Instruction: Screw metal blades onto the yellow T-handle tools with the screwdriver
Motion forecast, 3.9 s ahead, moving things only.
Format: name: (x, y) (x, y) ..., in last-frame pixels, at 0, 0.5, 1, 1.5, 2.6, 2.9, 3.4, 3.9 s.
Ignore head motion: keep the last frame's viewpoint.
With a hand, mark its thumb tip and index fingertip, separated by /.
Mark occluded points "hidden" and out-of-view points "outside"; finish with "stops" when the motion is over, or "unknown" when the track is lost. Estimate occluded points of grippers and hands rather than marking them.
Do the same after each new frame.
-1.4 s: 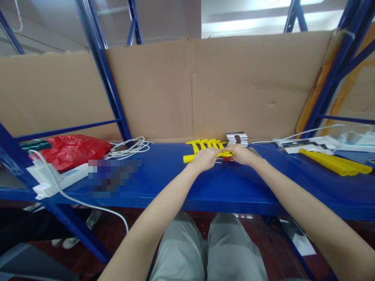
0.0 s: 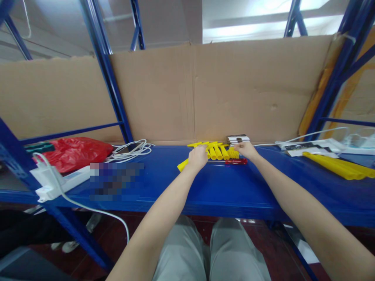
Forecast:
yellow T-handle tool: (192, 159) (193, 159) (195, 159) (198, 158) (226, 147) (222, 142) (195, 141) (184, 146)
left hand: (205, 152)/(207, 148) (206, 152)/(209, 148) (209, 155)/(213, 148) (209, 153)/(213, 143) (217, 156)/(217, 146) (209, 150)/(208, 143) (189, 149)/(187, 148) (188, 145)/(185, 145)

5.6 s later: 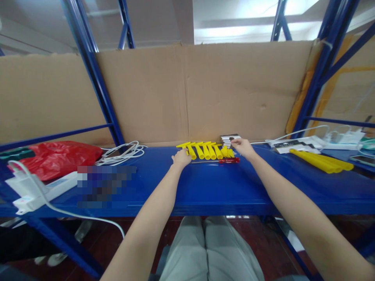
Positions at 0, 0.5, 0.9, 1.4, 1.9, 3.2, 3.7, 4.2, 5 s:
yellow T-handle tool: (314, 161) (314, 159) (285, 145) (242, 126) (213, 149) (203, 150) (194, 153) (184, 150) (187, 155)
black and white card sleeve: (286, 150) (286, 150) (260, 134) (228, 113) (200, 144) (198, 145) (195, 150) (204, 143) (230, 136)
left hand: (188, 156)/(188, 151) (192, 154)/(191, 147) (193, 152)/(194, 146) (195, 145)/(189, 136) (197, 145)/(200, 146) (188, 139)/(192, 140) (182, 139)/(190, 140) (180, 144)/(176, 140) (188, 143)/(191, 142)
right hand: (232, 143)/(230, 142) (308, 156)/(315, 154) unknown

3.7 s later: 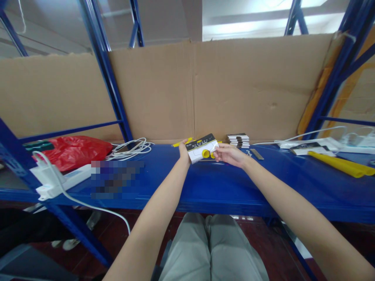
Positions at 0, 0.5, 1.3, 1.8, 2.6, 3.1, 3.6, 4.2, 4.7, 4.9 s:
yellow T-handle tool: (202, 151) (191, 147) (194, 153) (195, 154) (193, 157) stops
black and white card sleeve: (202, 148) (212, 141) (237, 135) stops
red-handled screwdriver: (225, 162) (225, 162) (225, 162) (225, 162) (227, 160) (230, 157) (238, 150) stops
left hand: (189, 137)/(197, 138) (187, 142)/(183, 137) (194, 141)/(197, 140) (196, 143)/(199, 142) (201, 142)/(202, 145) stops
right hand: (213, 149)/(215, 150) (222, 138)/(222, 139) (244, 132)/(243, 131) (243, 134)/(239, 133) (230, 163)/(230, 163) (235, 159)/(231, 159) (242, 153)/(240, 153) stops

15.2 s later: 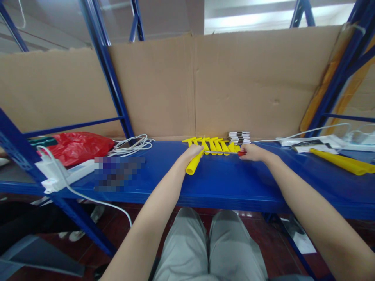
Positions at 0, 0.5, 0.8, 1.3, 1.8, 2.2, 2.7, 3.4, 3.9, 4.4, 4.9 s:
yellow T-handle tool: (196, 159) (196, 159) (196, 159) (196, 159) (196, 158) (202, 161) (210, 164) (209, 164) (207, 163) stops
red-handled screwdriver: (238, 154) (238, 154) (237, 155) (239, 154) (236, 158) (231, 159) stops
left hand: (202, 148)/(204, 149) (202, 148)/(204, 149) (202, 147)/(204, 149) (202, 148)/(205, 150) (203, 143)/(205, 148) (210, 145)/(211, 151) (220, 147)/(219, 155) (221, 148)/(220, 157) (217, 145)/(217, 153) stops
right hand: (241, 157)/(243, 156) (241, 158)/(243, 158) (240, 158)/(243, 158) (242, 157)/(242, 156) (238, 161)/(239, 160) (230, 161)/(230, 159) (222, 152)/(224, 152) (226, 152)/(225, 152) (229, 148)/(229, 149) unknown

